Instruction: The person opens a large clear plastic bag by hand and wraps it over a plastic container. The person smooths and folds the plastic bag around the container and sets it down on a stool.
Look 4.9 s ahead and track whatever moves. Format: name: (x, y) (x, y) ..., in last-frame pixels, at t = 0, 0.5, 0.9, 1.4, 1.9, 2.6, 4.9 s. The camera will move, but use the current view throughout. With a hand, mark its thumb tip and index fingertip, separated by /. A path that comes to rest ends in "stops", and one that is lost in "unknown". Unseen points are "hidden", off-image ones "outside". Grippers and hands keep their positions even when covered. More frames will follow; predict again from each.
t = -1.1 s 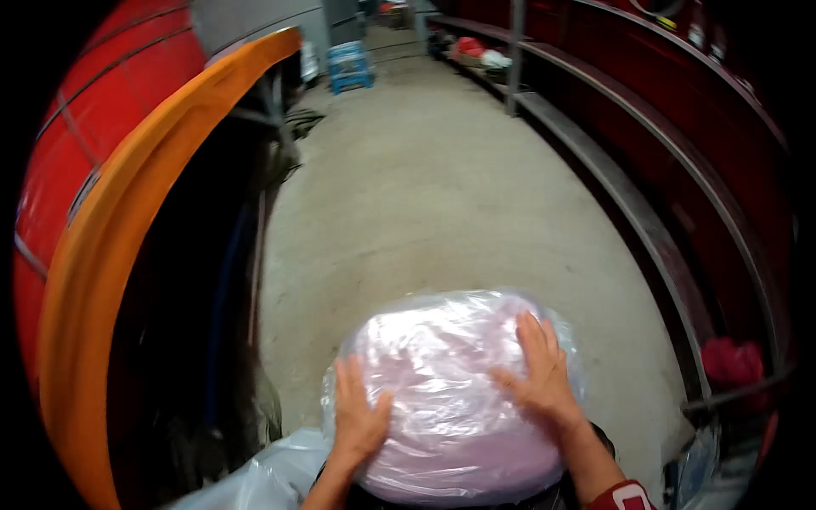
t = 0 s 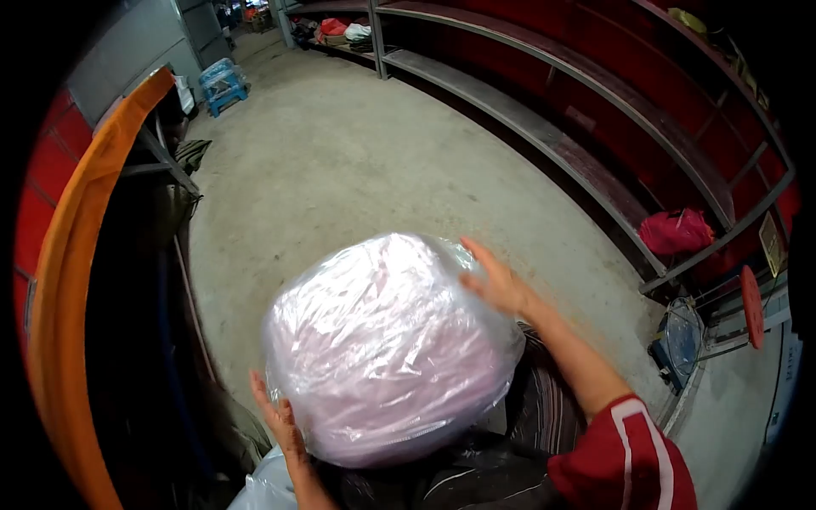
pink container wrapped in clear plastic: (389, 347) (385, 369) (369, 395) (369, 395) (387, 353) (409, 347) hidden
left hand: (292, 399)/(258, 372) (383, 446)/(327, 428) outside/(310, 504) (279, 464)/(248, 431) (299, 394)/(317, 374) (303, 373)/(325, 356) unknown
right hand: (457, 274)/(467, 239) (474, 354)/(482, 307) (575, 328)/(577, 320) (525, 302)/(529, 272) (457, 324)/(462, 304) (477, 330)/(473, 295) unknown

